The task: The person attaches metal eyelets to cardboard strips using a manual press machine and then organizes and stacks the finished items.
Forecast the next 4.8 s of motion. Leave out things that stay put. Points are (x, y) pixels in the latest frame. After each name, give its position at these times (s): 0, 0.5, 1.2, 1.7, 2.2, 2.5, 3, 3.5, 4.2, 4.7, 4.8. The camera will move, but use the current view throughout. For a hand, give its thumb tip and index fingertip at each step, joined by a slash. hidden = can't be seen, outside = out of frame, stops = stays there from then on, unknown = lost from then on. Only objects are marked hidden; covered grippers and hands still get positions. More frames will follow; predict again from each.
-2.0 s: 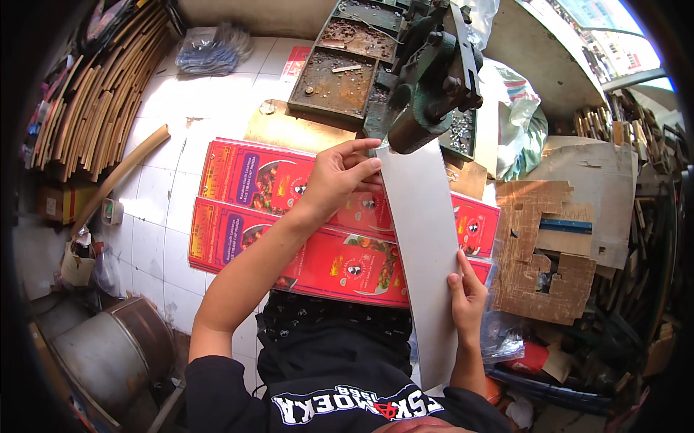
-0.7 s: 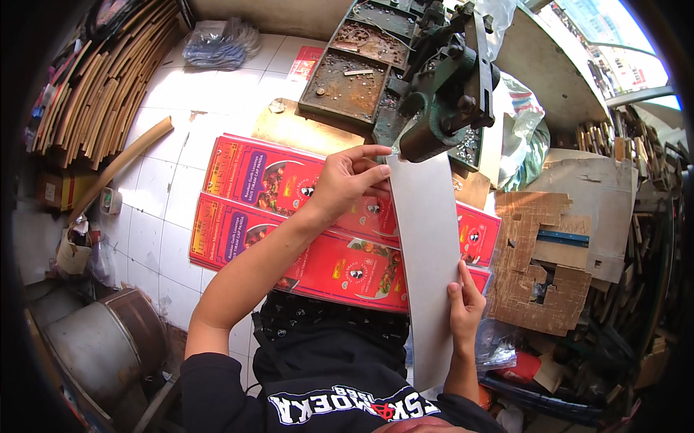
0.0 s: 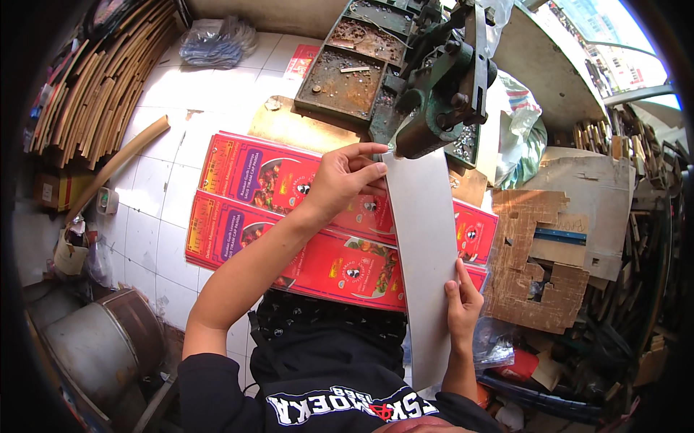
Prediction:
red printed cardboard strip with grey back: (427, 260) (427, 260) (427, 261) (426, 261) (427, 261) (427, 260) (427, 262) (428, 274) (435, 295) (368, 333) (382, 315)
left hand: (383, 167)/(386, 151) (382, 167)/(385, 150) (382, 165)/(385, 149) (382, 165)/(385, 150) (381, 165)/(384, 149) (382, 165)/(385, 149) (382, 165)/(364, 150) (381, 177)/(384, 157) (385, 196)/(399, 186) (301, 221)/(394, 183) (289, 219)/(377, 175)
right hand: (450, 282)/(460, 261) (450, 280)/(460, 260) (450, 279)/(460, 259) (449, 279)/(460, 258) (449, 279)/(459, 258) (449, 279)/(459, 259) (450, 278)/(460, 257) (447, 299)/(449, 287) (453, 317)/(453, 306) (397, 341)/(417, 286) (416, 330)/(447, 287)

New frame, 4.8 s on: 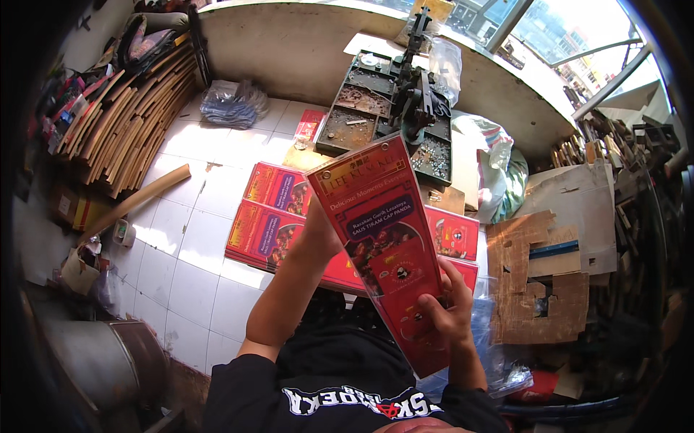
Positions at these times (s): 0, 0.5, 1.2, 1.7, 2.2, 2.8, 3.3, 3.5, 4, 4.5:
red printed cardboard strip with grey back: (390, 265) (416, 259) (410, 255) (373, 298) (352, 316) (359, 316) (360, 311) (361, 310) (342, 256) (360, 226)
left hand: (334, 174)/(377, 158) (357, 183)/(364, 163) (355, 171)/(362, 157) (283, 241)/(284, 242) (260, 267)/(263, 259) (278, 254)/(281, 250) (279, 255)/(282, 251) (279, 256)/(282, 251) (199, 236)/(205, 229) (236, 192)/(229, 189)
right hand: (421, 299)/(439, 257) (437, 291)/(460, 259) (429, 283)/(449, 251) (405, 297)/(403, 264) (386, 310)/(381, 287) (438, 206)/(439, 194) (437, 204)/(438, 196) (437, 201)/(439, 188) (503, 258)/(503, 248) (488, 256)/(490, 247)

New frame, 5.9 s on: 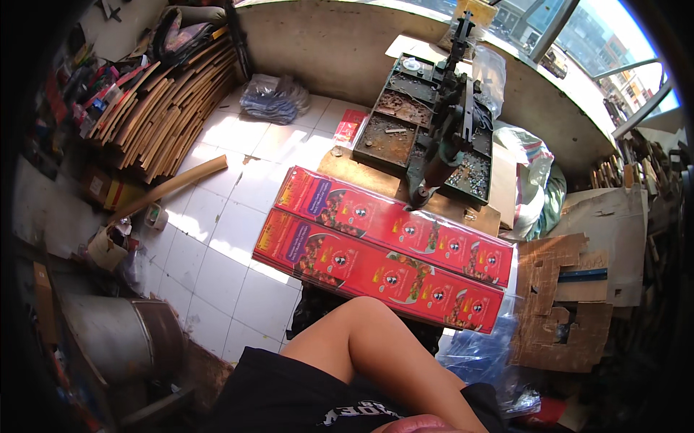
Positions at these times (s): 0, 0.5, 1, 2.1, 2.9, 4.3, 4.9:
left hand: outside (319, 417)/(334, 406) outside (283, 198)/(272, 177) (273, 214)/(271, 217) (276, 214)/(271, 200) (277, 213)/(271, 197)
right hand: (354, 340)/(343, 329) (337, 336)/(328, 327) (332, 335)/(322, 328) (505, 265)/(521, 255) (496, 288)/(491, 285) (494, 288)/(505, 276) (493, 289)/(505, 276)

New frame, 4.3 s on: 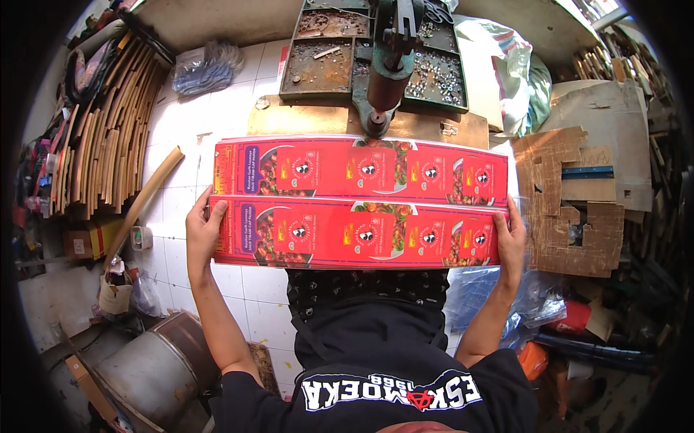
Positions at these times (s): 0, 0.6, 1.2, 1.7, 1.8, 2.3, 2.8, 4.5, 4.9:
small metal eyelet: hidden hidden hidden hidden hidden hidden hidden (395, 116) (381, 116)
left hand: (223, 200)/(216, 185) (224, 198)/(215, 182) (218, 197)/(209, 181) (320, 105)/(316, 94) (330, 101)/(326, 94) (335, 112)/(332, 113) (330, 111)/(329, 110) (338, 109)/(335, 112) (340, 109)/(337, 112)
right hand: (497, 211)/(507, 194) (495, 212)/(507, 194) (498, 212)/(507, 194) (480, 144)/(479, 134) (468, 132)/(467, 127) (449, 86)/(448, 77) (440, 77)/(440, 75) (406, 120)/(405, 115) (392, 116)/(394, 117)

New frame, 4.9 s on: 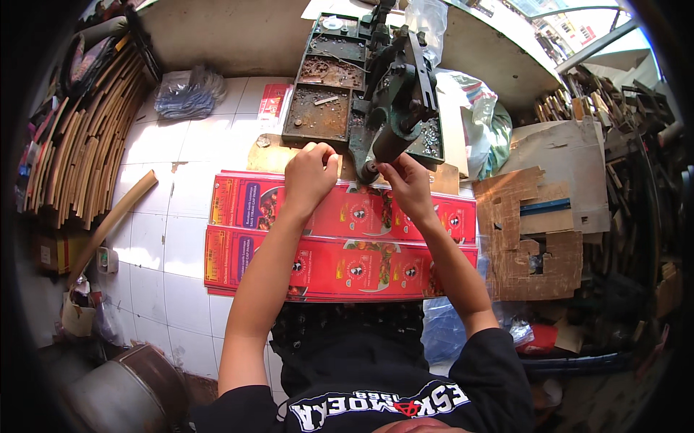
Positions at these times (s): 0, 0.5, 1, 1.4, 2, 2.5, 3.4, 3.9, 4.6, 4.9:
red printed cardboard strip with grey back: (345, 268) (345, 268) (345, 268) (345, 268) (345, 268) (351, 270) (332, 282) (390, 282) (432, 277) (409, 275)
left hand: (334, 155)/(330, 157) (333, 155)/(329, 157) (332, 155)/(327, 155) (328, 139)/(326, 138) (204, 239)/(195, 224) (200, 245)/(193, 236) (249, 269)/(218, 237) (330, 237)/(321, 209) (369, 225)/(363, 192) (358, 230)/(360, 196)
right hand: (380, 165)/(381, 166) (373, 166)/(371, 162) (382, 174)/(377, 158) (419, 209)/(411, 191) (469, 259)/(479, 248) (479, 259)/(484, 252) (532, 298)/(516, 287) (430, 311)/(435, 281) (440, 303)/(402, 308) (427, 303)/(407, 293)

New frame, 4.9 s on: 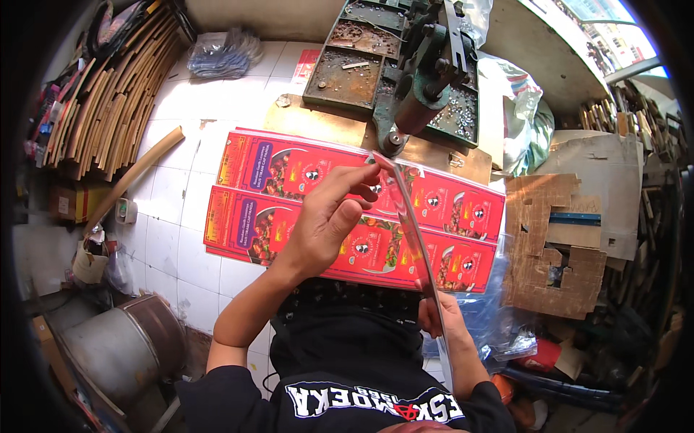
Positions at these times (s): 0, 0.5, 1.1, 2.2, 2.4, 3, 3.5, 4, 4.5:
red printed cardboard strip with grey back: (423, 263) (423, 249) (421, 242) (419, 240) (420, 241) (420, 243) (420, 243) (422, 249) (375, 281)
left hand: (364, 204)/(375, 168) (370, 168)/(369, 153) (368, 165)/(369, 151) (367, 162)/(370, 162) (367, 161)/(369, 161) (367, 160)/(371, 160) (367, 161)/(370, 161) (363, 165)/(368, 164) (361, 190)/(377, 193)
right hand: (435, 298)/(417, 282) (457, 273)/(464, 253) (459, 267)/(465, 246) (457, 267)/(464, 246) (457, 266)/(463, 246) (456, 265)/(463, 245) (457, 265)/(463, 245) (455, 273)/(462, 252) (393, 380)/(379, 344)

